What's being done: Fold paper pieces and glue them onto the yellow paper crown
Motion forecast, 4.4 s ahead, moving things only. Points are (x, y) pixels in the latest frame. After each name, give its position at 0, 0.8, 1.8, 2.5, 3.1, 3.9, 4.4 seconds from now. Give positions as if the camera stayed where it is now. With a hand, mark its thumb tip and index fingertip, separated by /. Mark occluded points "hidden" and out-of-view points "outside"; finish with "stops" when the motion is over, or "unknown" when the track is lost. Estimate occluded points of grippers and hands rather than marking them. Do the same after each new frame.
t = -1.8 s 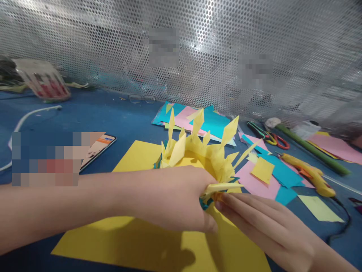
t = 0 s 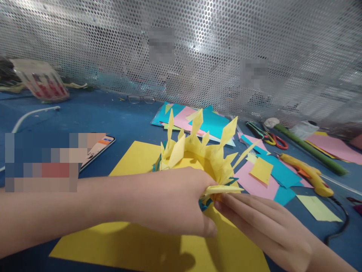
right hand: (243, 219)/(214, 206) (243, 218)/(212, 203) (243, 220)/(214, 207) (243, 218)/(215, 206) (242, 219)/(213, 203) (241, 219)/(213, 200) (241, 217)/(214, 198)

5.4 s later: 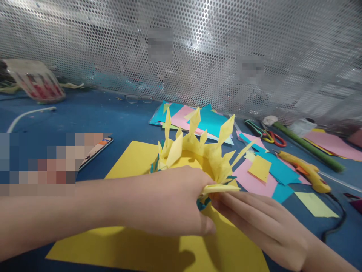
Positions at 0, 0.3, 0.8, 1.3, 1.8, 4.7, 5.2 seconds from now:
right hand: (238, 216)/(211, 198) (239, 215)/(211, 198) (239, 216)/(212, 202) (238, 216)/(211, 197) (239, 216)/(212, 197) (224, 207)/(215, 208) (231, 227)/(224, 222)

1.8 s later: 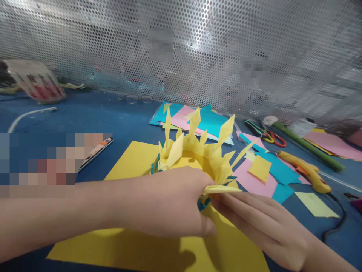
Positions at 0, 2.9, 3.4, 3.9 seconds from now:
right hand: (240, 216)/(212, 197) (225, 207)/(216, 209) (232, 227)/(224, 223) (241, 194)/(227, 194)

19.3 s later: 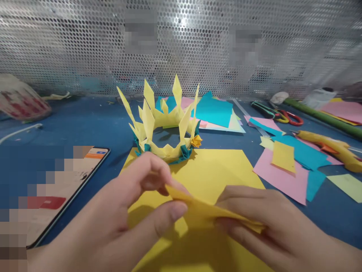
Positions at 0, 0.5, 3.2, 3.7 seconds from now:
small yellow paper square: (208, 212) (198, 226) (197, 208) (194, 207)
left hand: (174, 201)/(177, 189) (184, 234)/(197, 209) (164, 234)/(205, 219) (160, 236)/(204, 220)
right hand: (216, 218)/(203, 227) (207, 232)/(197, 177) (205, 218)/(195, 213) (208, 216)/(196, 222)

